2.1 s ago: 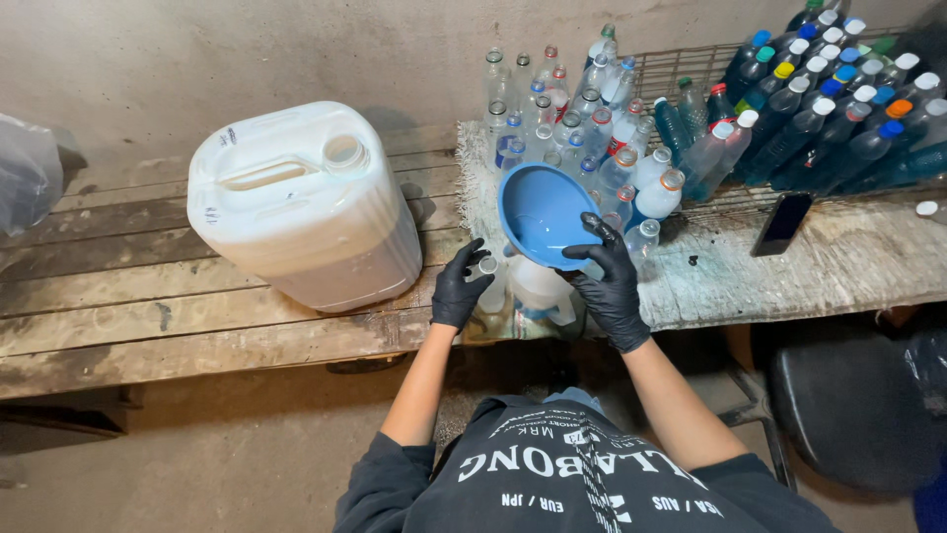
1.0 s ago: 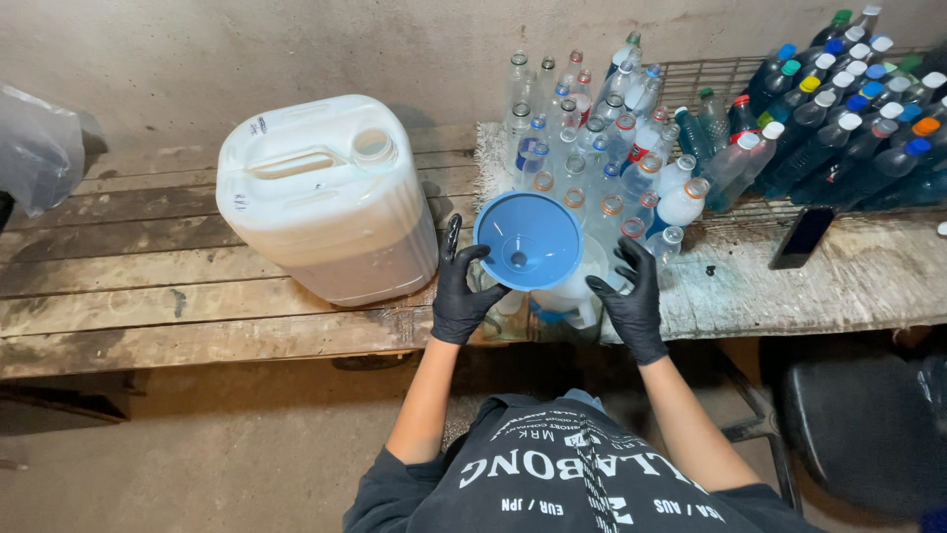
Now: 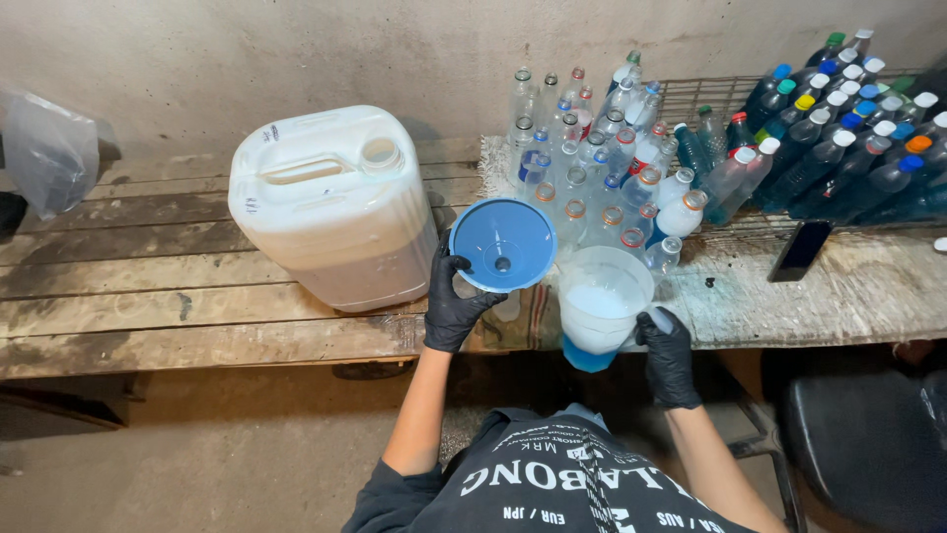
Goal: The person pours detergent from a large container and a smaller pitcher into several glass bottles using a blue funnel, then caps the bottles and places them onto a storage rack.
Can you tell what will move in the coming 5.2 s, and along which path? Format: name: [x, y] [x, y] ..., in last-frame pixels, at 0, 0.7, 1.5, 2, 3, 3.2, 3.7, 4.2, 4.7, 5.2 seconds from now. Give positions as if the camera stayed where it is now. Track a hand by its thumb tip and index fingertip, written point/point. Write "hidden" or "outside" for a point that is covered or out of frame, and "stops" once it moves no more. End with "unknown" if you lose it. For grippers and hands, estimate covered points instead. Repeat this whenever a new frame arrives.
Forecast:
blue funnel: [503, 246] [521, 247] stops
translucent plastic pitcher: [602, 303] [645, 277] [659, 270] [658, 262] [649, 258] [647, 257] [640, 263] [590, 285] [578, 283] [578, 303]
left hand: [509, 292]/[469, 266] [520, 295]/[486, 271] [521, 294]/[490, 270] [520, 290]/[488, 265] [518, 287]/[486, 261] [516, 289]/[485, 262] [510, 287]/[481, 263] [516, 282]/[480, 261] [519, 283]/[483, 259] [521, 288]/[488, 250]
right hand: [640, 309]/[645, 322] [653, 237]/[673, 218] [630, 227]/[660, 218] [617, 218]/[647, 212] [617, 211]/[656, 214] [627, 212]/[677, 218] [706, 237]/[715, 282] [631, 323]/[628, 289] [591, 307]/[600, 297] [555, 289]/[562, 246]

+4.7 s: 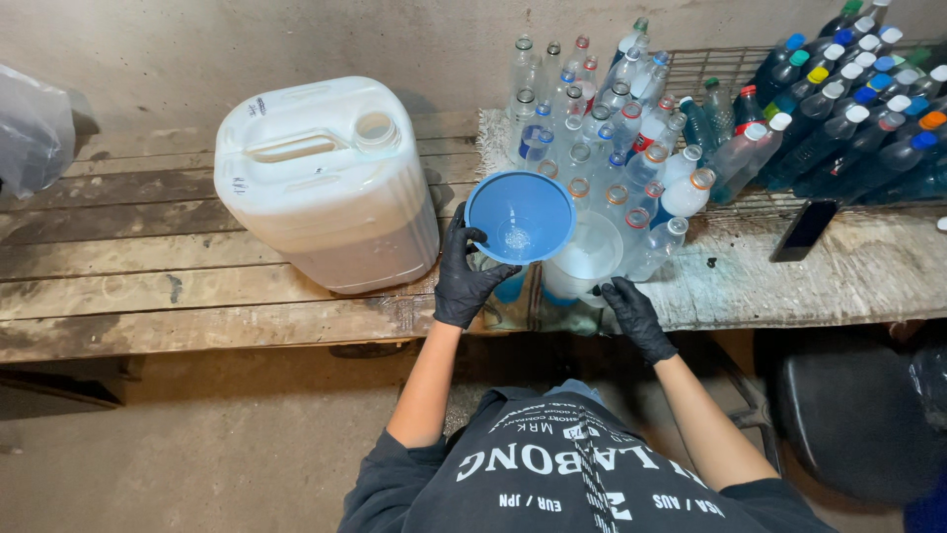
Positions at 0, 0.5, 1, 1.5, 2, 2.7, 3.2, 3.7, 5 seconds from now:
blue funnel: [519, 218] [524, 220] [547, 211] [601, 239] [582, 253] [570, 277] stops
clear glass bottle: [506, 283] [506, 283] [512, 269] [512, 269] [498, 205] outside [606, 9] [599, 38] [592, 52]
left hand: [523, 262]/[486, 237] [525, 267]/[491, 227] [538, 277]/[515, 236] [531, 276]/[513, 237] [519, 205]/[487, 164] outside [622, 5]/outside [610, 38]/[593, 17] [593, 42]/[581, 40]
right hand: [593, 285]/[602, 274] [559, 268]/[568, 223] [572, 253]/[573, 237] [621, 277]/[621, 260] [630, 277]/[638, 245] [668, 223]/[657, 201] [696, 214]/[683, 197] [698, 196]/[688, 181] [703, 195]/[697, 177]

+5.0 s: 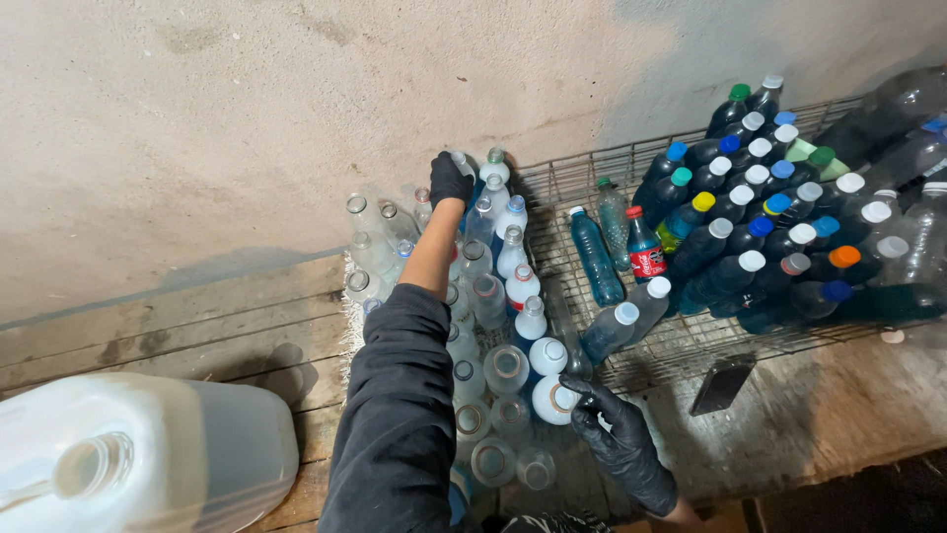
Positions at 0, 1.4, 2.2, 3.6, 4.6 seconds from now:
blue funnel: [459, 493] [459, 493] [456, 454] [367, 482] [310, 529]
translucent plastic pitcher: outside outside outside outside [469, 471]
clear glass bottle: hidden [411, 204] outside outside outside
left hand: [464, 159]/[452, 155] [445, 175]/[428, 155] [246, 498]/[214, 461] outside outside
right hand: [574, 410]/[568, 379] outside/[496, 496] outside/[460, 517] outside [501, 485]/[509, 474]

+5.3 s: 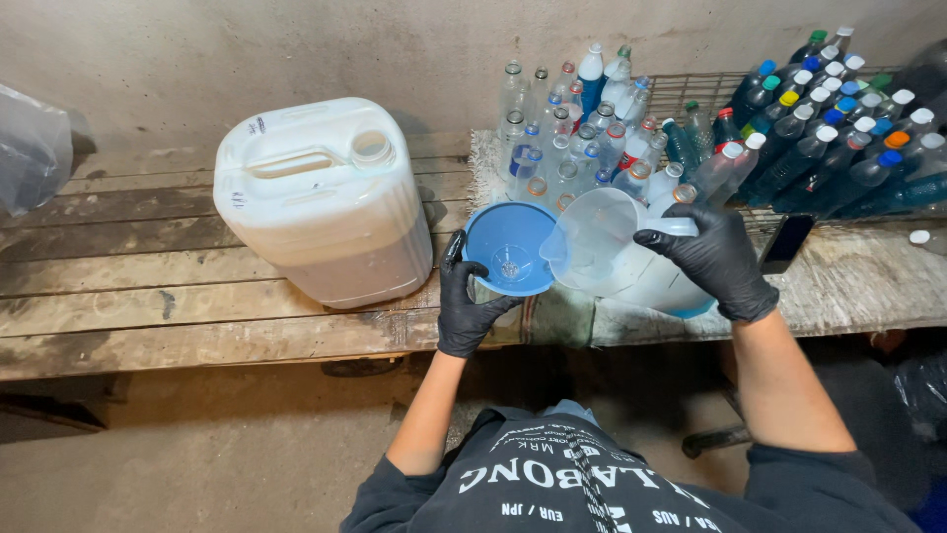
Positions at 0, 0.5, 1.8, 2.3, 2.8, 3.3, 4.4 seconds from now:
translucent plastic pitcher: [624, 256] [655, 255] [657, 237] [648, 235] [634, 239] [607, 266] [577, 272]
right hand: [638, 236]/[662, 221] [621, 225]/[646, 206] [600, 223]/[624, 189] [596, 221]/[621, 188] [654, 219]/[670, 201] [649, 256]/[643, 265] [600, 290]/[614, 283]

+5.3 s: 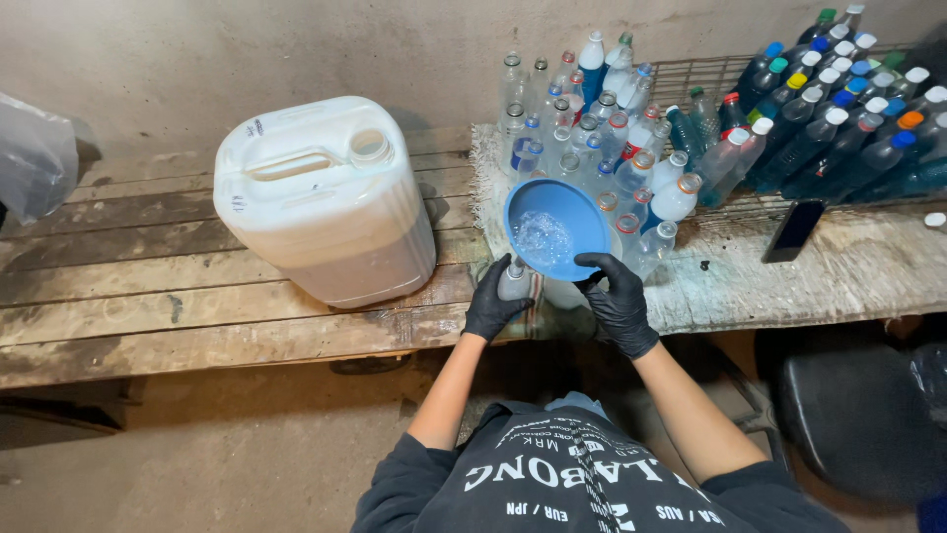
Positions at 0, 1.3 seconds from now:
blue funnel: [556, 230] [579, 251]
clear glass bottle: [513, 286] [556, 105]
left hand: [537, 304]/[510, 254] [572, 107]/[543, 55]
right hand: [574, 272]/[577, 255] [634, 247]/[636, 220]

